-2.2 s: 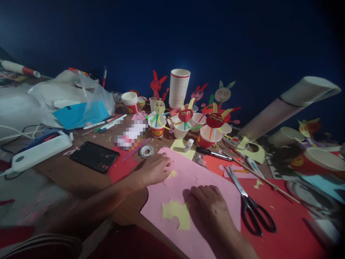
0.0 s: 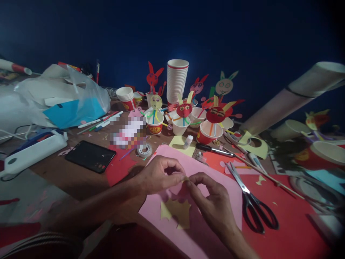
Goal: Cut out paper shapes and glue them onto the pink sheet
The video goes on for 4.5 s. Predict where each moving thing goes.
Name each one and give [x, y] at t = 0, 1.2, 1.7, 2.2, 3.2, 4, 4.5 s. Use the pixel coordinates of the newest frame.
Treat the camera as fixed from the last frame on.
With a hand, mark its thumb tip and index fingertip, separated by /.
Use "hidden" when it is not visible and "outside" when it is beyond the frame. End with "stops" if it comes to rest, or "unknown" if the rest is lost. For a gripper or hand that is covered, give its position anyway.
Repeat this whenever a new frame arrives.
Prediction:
pink paper circle with two yellow dots: [180, 184] [182, 180] [182, 183] [183, 182] [184, 179] [186, 175] [184, 175]
left hand: [185, 177]/[183, 181] [181, 168]/[176, 178] [182, 174]/[176, 182] [183, 172]/[178, 181] [178, 157]/[180, 175] [182, 171]/[177, 180] [181, 170]/[174, 177]
right hand: [187, 181]/[187, 191] [190, 176]/[191, 183] [189, 175]/[189, 182] [192, 173]/[190, 178] [189, 174]/[192, 182] [191, 172]/[193, 180] [193, 171]/[194, 183]

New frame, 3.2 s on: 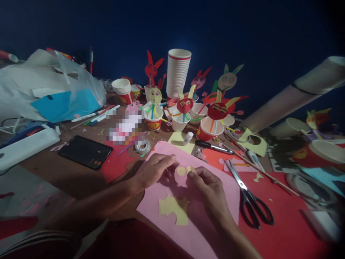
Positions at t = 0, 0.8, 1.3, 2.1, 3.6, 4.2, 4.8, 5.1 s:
pink paper circle with two yellow dots: [183, 176] [185, 173] [183, 173] [178, 170] [180, 177] [180, 176] stops
left hand: [177, 155]/[179, 172] [181, 169]/[176, 178] [180, 168]/[173, 175] [184, 171]/[178, 177] [185, 175]/[181, 182] [185, 178]/[184, 182] [185, 180]/[183, 185] [186, 174]/[180, 182]
right hand: [189, 172]/[191, 180] [191, 170]/[192, 178] [192, 169]/[193, 181] [190, 171]/[189, 186] [187, 174]/[188, 179] [186, 173]/[187, 175] [186, 174]/[188, 177] [195, 167]/[191, 169]

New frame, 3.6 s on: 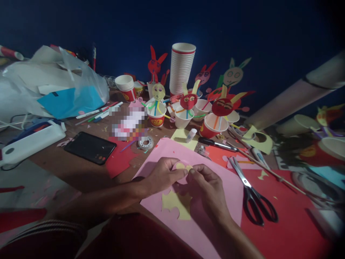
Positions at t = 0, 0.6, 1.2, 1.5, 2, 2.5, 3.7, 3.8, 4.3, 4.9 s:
pink paper circle with two yellow dots: [183, 173] [184, 172] [184, 172] [186, 172] [188, 173] [187, 159] [177, 165] [176, 165] [174, 167] [174, 167]
left hand: [188, 171]/[185, 178] [188, 174]/[187, 178] [189, 176]/[186, 180] [190, 170]/[184, 178] [191, 177]/[187, 183] [185, 164]/[184, 173] [184, 163]/[184, 162] [183, 161]/[180, 165] stops
right hand: [190, 169]/[192, 175] [190, 169]/[191, 171] [189, 169]/[191, 173] [199, 164]/[194, 165] [197, 164]/[198, 171] [198, 162]/[197, 170] [188, 168]/[187, 176] [186, 169]/[185, 175] [182, 170]/[181, 176] [181, 172]/[180, 177]

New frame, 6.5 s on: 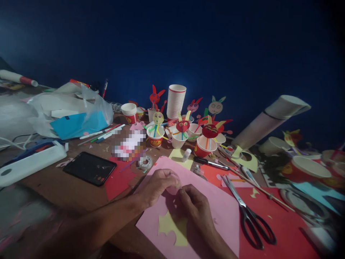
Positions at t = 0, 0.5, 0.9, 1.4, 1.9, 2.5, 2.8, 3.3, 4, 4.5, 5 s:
pink paper circle with two yellow dots: [174, 186] [173, 186] [173, 187] [174, 186] [188, 179] [195, 179] [195, 176] [189, 177] stops
left hand: [179, 182]/[179, 183] [176, 176]/[178, 182] [178, 181]/[180, 183] [169, 164]/[176, 168] [164, 166]/[166, 171] [168, 158]/[178, 162] [166, 155]/[179, 160] [161, 156]/[180, 157] [177, 174]/[178, 178] stops
right hand: [179, 191]/[178, 198] [179, 191]/[178, 199] [178, 191]/[178, 199] [181, 191]/[180, 198] [197, 180]/[199, 191] [203, 181]/[204, 190] [205, 177]/[207, 191] [200, 181]/[199, 185] [230, 175]/[229, 178] [236, 174]/[231, 169] [226, 171]/[228, 178]

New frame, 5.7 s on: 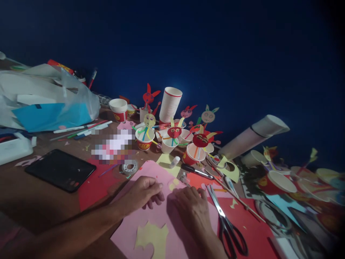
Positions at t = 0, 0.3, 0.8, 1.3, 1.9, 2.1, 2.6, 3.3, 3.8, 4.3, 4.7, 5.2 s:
pink paper circle with two yellow dots: [174, 186] [174, 186] [174, 186] [170, 191] [172, 198] [168, 200] [167, 201] [161, 200] [165, 198] stops
left hand: [163, 183]/[162, 198] [166, 186]/[167, 194] [168, 192]/[169, 196] [168, 187]/[174, 193] [168, 190]/[170, 198] [170, 195]/[169, 204] [169, 193]/[168, 201] [157, 194]/[163, 192] [160, 238]/[162, 208] [156, 232]/[165, 207] [154, 232]/[164, 206] [152, 238]/[165, 207]
right hand: [178, 196]/[176, 197] [179, 194]/[176, 196] [179, 197]/[174, 198] [171, 202]/[165, 203] [181, 193]/[178, 193] [178, 196]/[177, 201] [176, 194]/[176, 201] [172, 198]/[170, 204] [193, 188]/[189, 186] [239, 196]/[234, 194] [219, 207]/[221, 208] [226, 206]/[227, 208]

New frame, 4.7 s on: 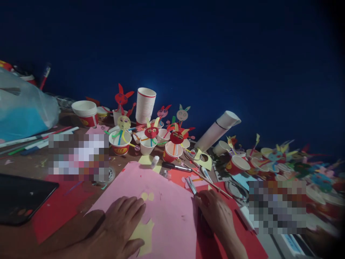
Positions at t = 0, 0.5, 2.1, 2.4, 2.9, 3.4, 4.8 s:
black marker pen: [177, 168] [177, 168] [154, 205] [159, 206] [162, 213] [229, 194] [168, 208]
left hand: [137, 240]/[147, 210] [136, 247]/[147, 210] [141, 206]/[138, 206] [144, 224]/[142, 227] [152, 226]/[148, 228] [128, 240]/[124, 248] [148, 238]/[147, 223]
right hand: [197, 196]/[199, 196] [203, 193]/[204, 195] [160, 218]/[160, 205] [158, 212]/[156, 206] [158, 216]/[153, 214] [213, 190]/[197, 193] [158, 212]/[157, 200]

